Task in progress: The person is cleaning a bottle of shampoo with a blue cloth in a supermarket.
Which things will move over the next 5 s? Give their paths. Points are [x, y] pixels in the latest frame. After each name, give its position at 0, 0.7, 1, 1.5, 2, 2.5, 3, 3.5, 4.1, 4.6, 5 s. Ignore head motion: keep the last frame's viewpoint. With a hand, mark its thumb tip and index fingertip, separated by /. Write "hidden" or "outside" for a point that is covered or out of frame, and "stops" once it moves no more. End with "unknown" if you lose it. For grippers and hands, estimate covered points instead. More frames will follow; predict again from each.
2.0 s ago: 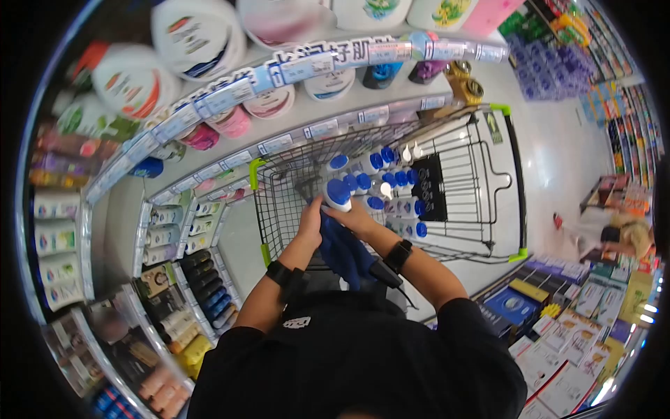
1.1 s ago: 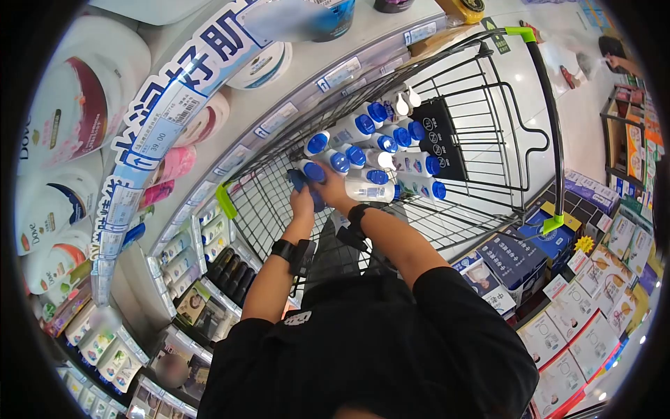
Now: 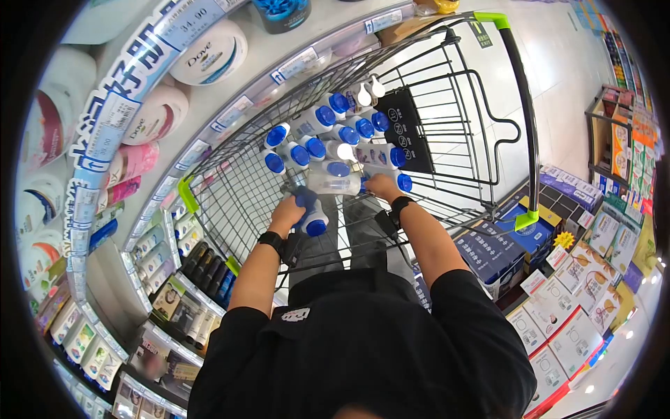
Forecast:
blue cleaning cloth: [304, 199] [309, 202] [307, 202] [292, 212] [343, 242] [423, 390] outside [217, 359] outside outside outside
white blue-capped bottle with green and yellow floral label: [336, 183] [333, 183] [330, 185] [323, 193] [357, 199] [466, 280] outside outside outside outside outside
left hand: [303, 209]/[295, 202] [319, 192]/[311, 185] [312, 193]/[309, 188] [309, 211]/[292, 199] [338, 233]/[316, 209] [445, 373]/[483, 388] outside [166, 363]/[148, 343] unknown
right hand: [362, 185]/[371, 183] [352, 169]/[357, 174] [352, 170]/[353, 174] [351, 176]/[353, 181] [397, 194]/[389, 191] [479, 227]/[453, 244] outside outside unknown

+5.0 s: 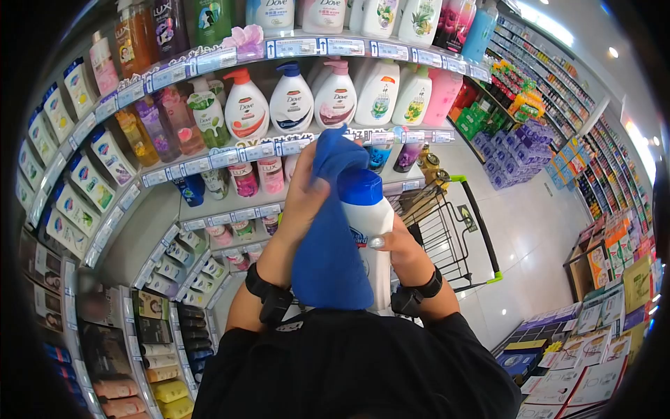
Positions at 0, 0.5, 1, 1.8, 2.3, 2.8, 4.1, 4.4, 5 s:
blue cleaning cloth: [329, 230] [330, 231] [331, 238] [341, 237] [347, 236] [351, 251] [352, 239] [353, 239] [341, 235]
white blue-capped bottle with green and yellow floral label: [368, 230] [363, 210] [359, 210] [376, 197] [376, 200] [391, 202] [395, 195] [382, 186] [374, 187]
left hand: [328, 184]/[330, 127] [315, 188]/[345, 180] [330, 202]/[335, 193] [337, 226]/[350, 208] [380, 227]/[366, 182] [369, 234]/[367, 211] [375, 233]/[371, 202] [373, 212]/[362, 194] [349, 210]/[352, 193]
right hand: [375, 244]/[350, 177] [345, 224]/[366, 164] [339, 226]/[369, 166] [354, 203]/[398, 154] [356, 213]/[416, 156] [383, 199]/[405, 159] [396, 183]/[423, 161] [374, 190]/[402, 162] [376, 183]/[384, 162]

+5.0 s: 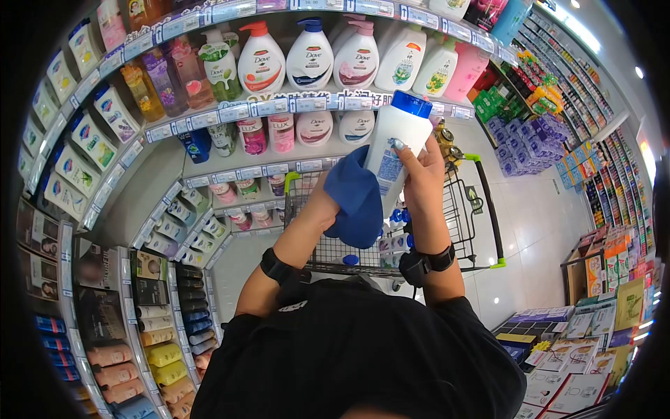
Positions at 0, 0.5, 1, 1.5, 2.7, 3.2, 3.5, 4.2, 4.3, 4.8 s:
blue cleaning cloth: [355, 198] [354, 206] [361, 204] [437, 221] [462, 214] [464, 199] [470, 188] [466, 201] [465, 196] [460, 180]
white blue-capped bottle with green and yellow floral label: [396, 150] [375, 158] [388, 190] [486, 171] [492, 171] [503, 159] [511, 153] [496, 155] [502, 151] [499, 163]
left hand: [367, 172]/[371, 155] [349, 168]/[358, 168] [373, 163]/[380, 166] [455, 206]/[457, 195] [471, 198]/[473, 190] [478, 169]/[477, 166] [490, 173]/[485, 156] [475, 171]/[477, 168] [474, 161]/[478, 164] [479, 156]/[482, 154]
right hand: [400, 146]/[409, 125] [373, 183]/[386, 145] [384, 211]/[397, 178] [491, 175]/[499, 152] [497, 165]/[488, 156] [512, 182]/[502, 150] [521, 174]/[511, 144] [505, 154]/[489, 139] [506, 160]/[500, 141] [481, 180]/[499, 153]

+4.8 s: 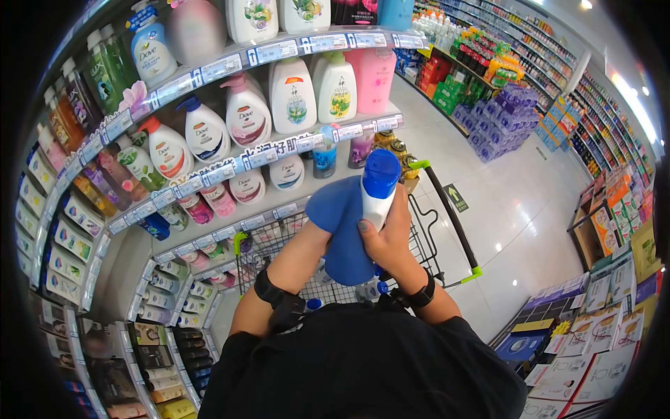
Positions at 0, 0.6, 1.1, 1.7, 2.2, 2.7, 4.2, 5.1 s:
blue cleaning cloth: [342, 225] [367, 235] [349, 258] [331, 254] [308, 227] [343, 248] [331, 212] [296, 234]
white blue-capped bottle with green and yellow floral label: [378, 194] [405, 184] [388, 203] [351, 218] [324, 201] [327, 184] [317, 170] [286, 196]
left hand: [357, 191]/[371, 183] [392, 223]/[387, 183] [363, 248]/[364, 212] [349, 220]/[343, 209] [318, 201]/[312, 180] [348, 223]/[336, 189] [315, 171]/[312, 167] [285, 194]/[297, 186]
right hand: [351, 225]/[378, 179] [393, 200]/[406, 168] [395, 172]/[400, 165] [342, 224]/[355, 195] [349, 250]/[332, 239] [366, 235]/[346, 226] [345, 232]/[356, 218] [315, 255]/[331, 231]

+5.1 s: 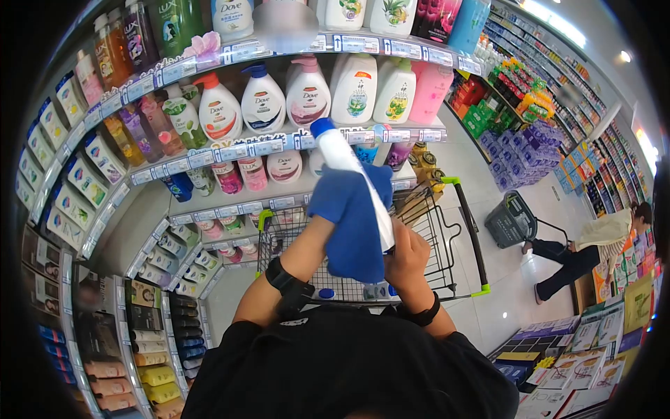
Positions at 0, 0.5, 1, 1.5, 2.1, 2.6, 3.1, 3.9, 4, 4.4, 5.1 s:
blue cleaning cloth: [353, 218] [368, 222] [382, 220] [401, 233] [361, 213] [372, 240] [361, 272] [341, 285] [337, 291] [346, 276] [331, 261]
white blue-capped bottle with green and yellow floral label: [354, 180] [378, 190] [396, 188] [405, 186] [387, 200] [387, 182] [402, 240] [373, 262] [373, 269] [352, 251] [335, 264]
left hand: [354, 178]/[360, 174] [386, 186]/[390, 179] [409, 173]/[411, 166] [436, 208]/[433, 196] [357, 198]/[365, 200] [368, 211]/[379, 214] [364, 242]/[377, 251] [350, 265]/[358, 268] [346, 270]/[353, 272] [336, 251]/[344, 251] [337, 255]/[331, 253]
right hand: [372, 241]/[393, 220] [387, 250]/[411, 232] [405, 251]/[433, 228] [412, 241]/[436, 226] [421, 241]/[392, 233] [404, 240]/[390, 230] [409, 222]/[409, 208] [367, 264]/[380, 251] [371, 270]/[383, 257] [351, 252]/[359, 243] [338, 271]/[343, 264]

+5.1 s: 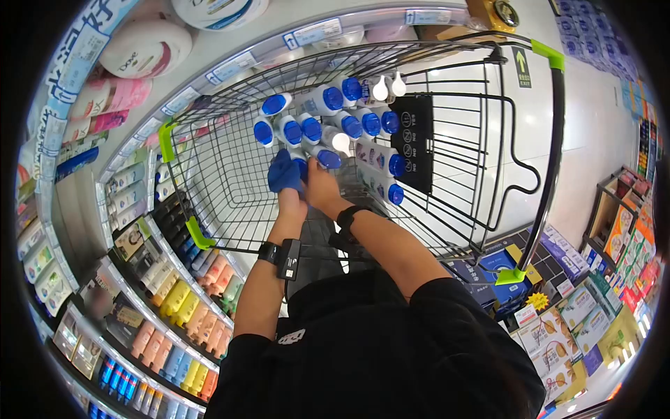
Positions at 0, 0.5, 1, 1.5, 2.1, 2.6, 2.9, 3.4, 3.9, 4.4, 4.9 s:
blue cleaning cloth: [286, 174] [315, 189] [374, 196] [343, 223] [274, 377] outside outside outside outside outside outside
white blue-capped bottle with purple lavender label: [380, 159] [380, 159] [375, 155] [384, 189] [293, 376] outside outside outside outside outside outside
left hand: [293, 163]/[286, 153] [313, 175]/[317, 169] [375, 173]/[377, 179] [345, 210]/[351, 199] [298, 379]/[312, 372] outside outside outside outside outside outside
right hand: [301, 182]/[311, 165] [362, 176]/[376, 162] [379, 165]/[393, 155] [400, 202]/[399, 176] [272, 406]/[260, 398] outside outside outside outside outside outside

